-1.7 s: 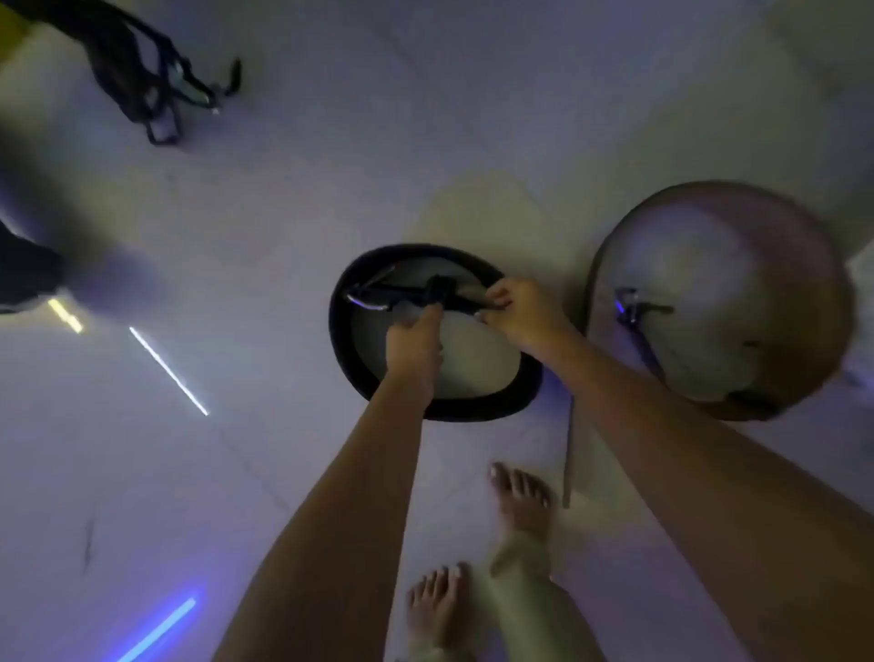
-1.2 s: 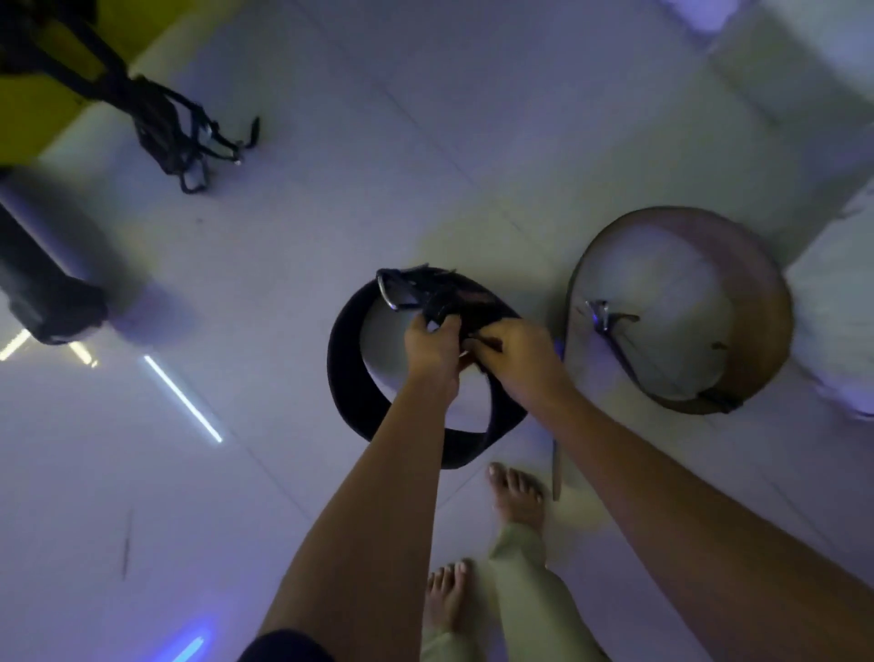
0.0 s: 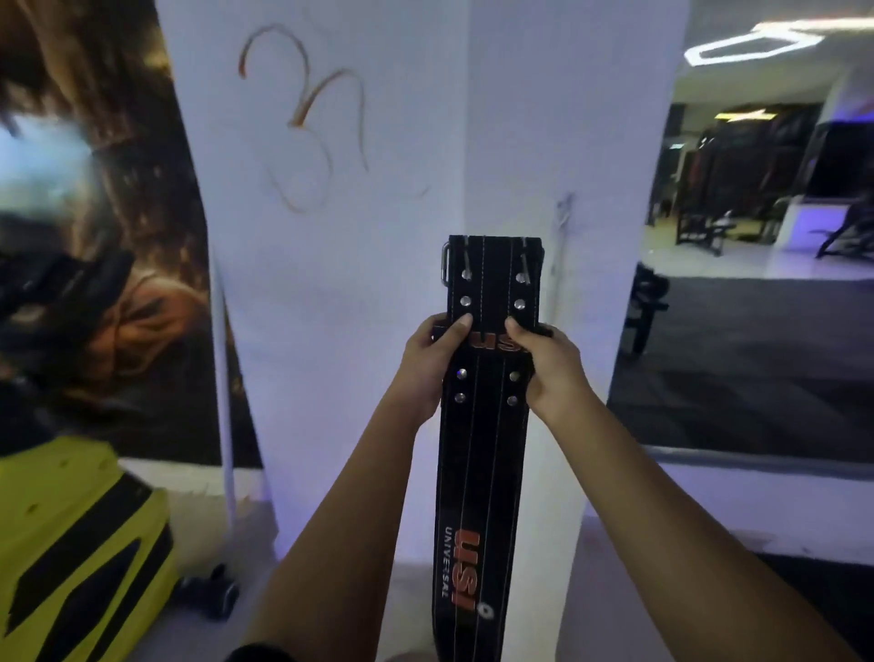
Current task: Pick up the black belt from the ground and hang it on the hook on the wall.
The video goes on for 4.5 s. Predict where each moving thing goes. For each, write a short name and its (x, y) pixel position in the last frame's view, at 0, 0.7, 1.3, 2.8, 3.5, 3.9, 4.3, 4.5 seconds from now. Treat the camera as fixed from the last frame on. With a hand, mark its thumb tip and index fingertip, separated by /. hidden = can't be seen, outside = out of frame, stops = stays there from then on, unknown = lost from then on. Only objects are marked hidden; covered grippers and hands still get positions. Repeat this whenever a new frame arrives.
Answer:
black USI weightlifting belt: (482, 457) (596, 247) (598, 248) (612, 247) (601, 267) (596, 275) (568, 276) (556, 277)
left hand: (469, 320)/(473, 320) (589, 148)/(597, 156) (582, 257)/(588, 241) (625, 49)/(623, 54) (614, 72)/(614, 79) (612, 86)/(612, 91) (583, 92)/(582, 92) (570, 98)/(568, 95)
right hand: (499, 321)/(505, 324) (651, 60)/(665, 66) (648, 39)/(663, 47) (610, 247)/(612, 234) (626, 182)/(624, 188) (644, 41)/(650, 52) outside/(656, 28) (647, 18)/(647, 8)

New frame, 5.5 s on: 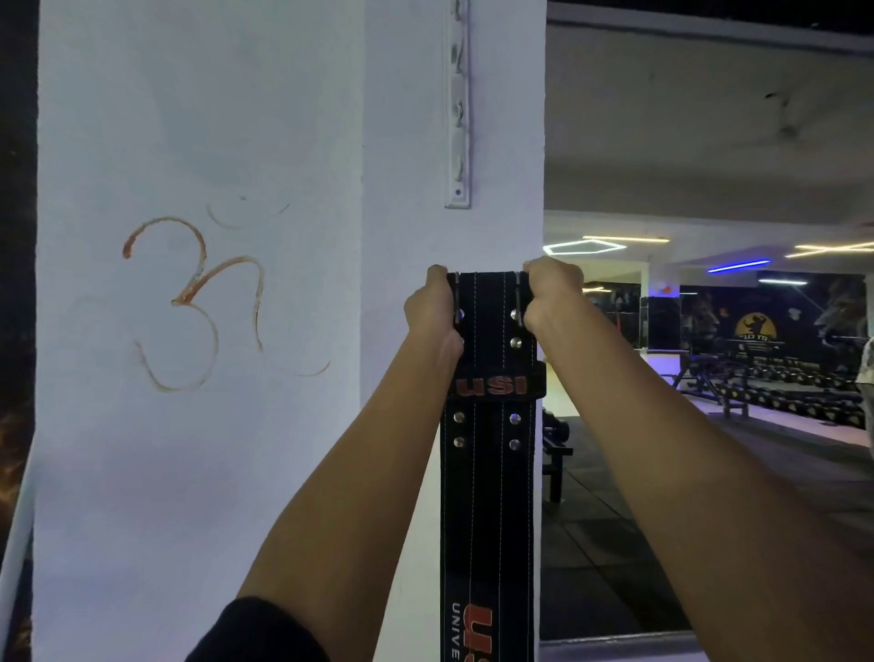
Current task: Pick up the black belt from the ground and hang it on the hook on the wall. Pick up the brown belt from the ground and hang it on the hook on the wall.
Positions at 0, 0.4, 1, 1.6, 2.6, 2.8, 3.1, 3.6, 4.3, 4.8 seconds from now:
black USI weightlifting belt: (488, 512) (463, 472) (467, 361) (461, 389) (458, 379) stops
left hand: (448, 277)/(460, 288) (433, 240)/(455, 249) (425, 168)/(441, 178) (437, 229)/(426, 227) (378, 632)/(379, 622) outside outside outside outside outside
right hand: (520, 276)/(526, 273) (518, 245)/(509, 246) (497, 171)/(507, 191) (495, 227)/(497, 241) (445, 631)/(445, 605) outside outside outside outside outside

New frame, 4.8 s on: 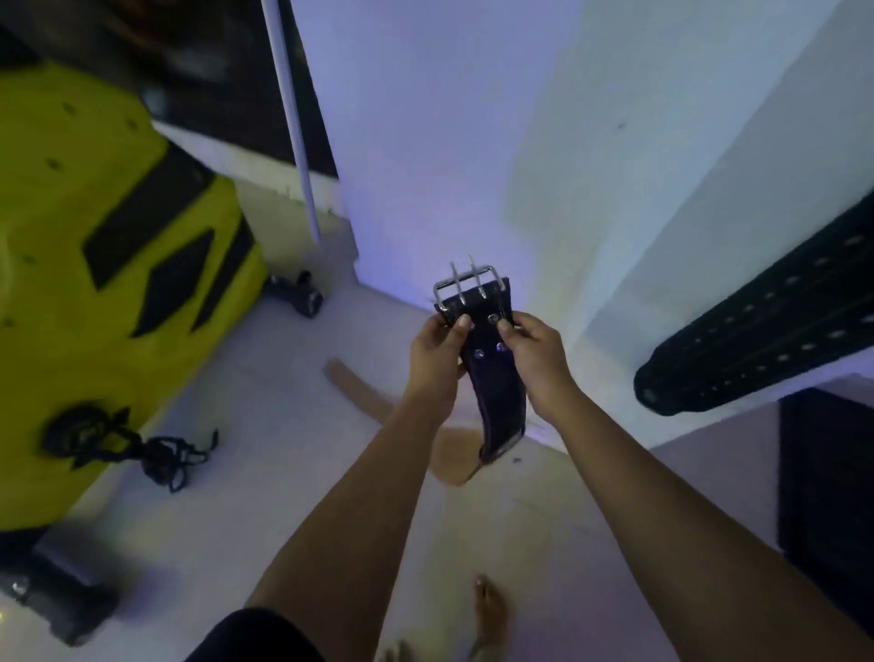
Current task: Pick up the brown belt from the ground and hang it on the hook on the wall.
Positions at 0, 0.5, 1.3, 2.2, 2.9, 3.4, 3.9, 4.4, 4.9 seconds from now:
brown Rishi Fitness belt: (489, 416) (600, 512) hidden hidden hidden hidden hidden hidden hidden

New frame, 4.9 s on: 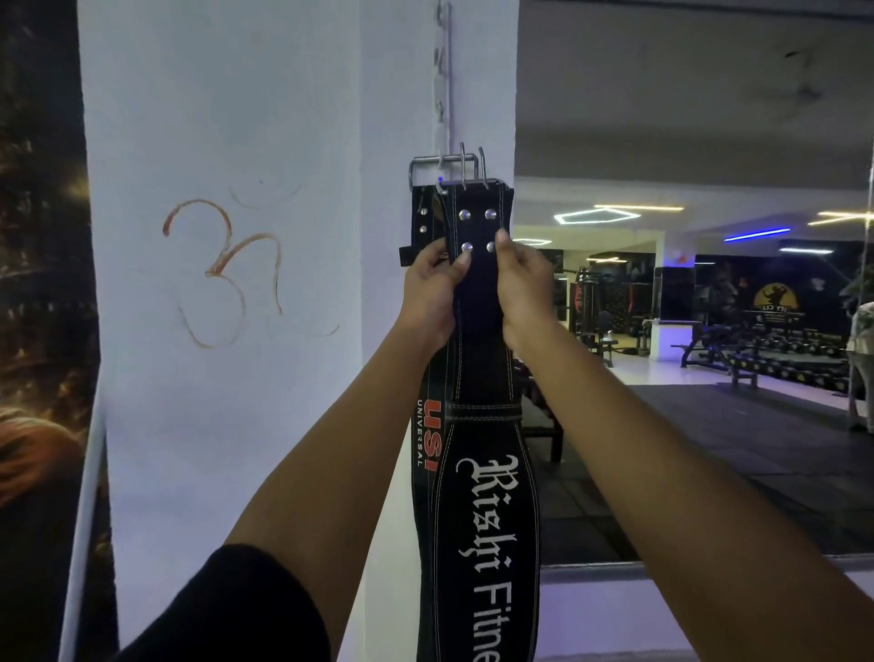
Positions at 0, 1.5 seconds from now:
brown Rishi Fitness belt: (485, 471) (450, 307)
left hand: (469, 260)/(468, 243) (422, 109)/(429, 128)
right hand: (494, 231)/(478, 247) (459, 111)/(466, 117)

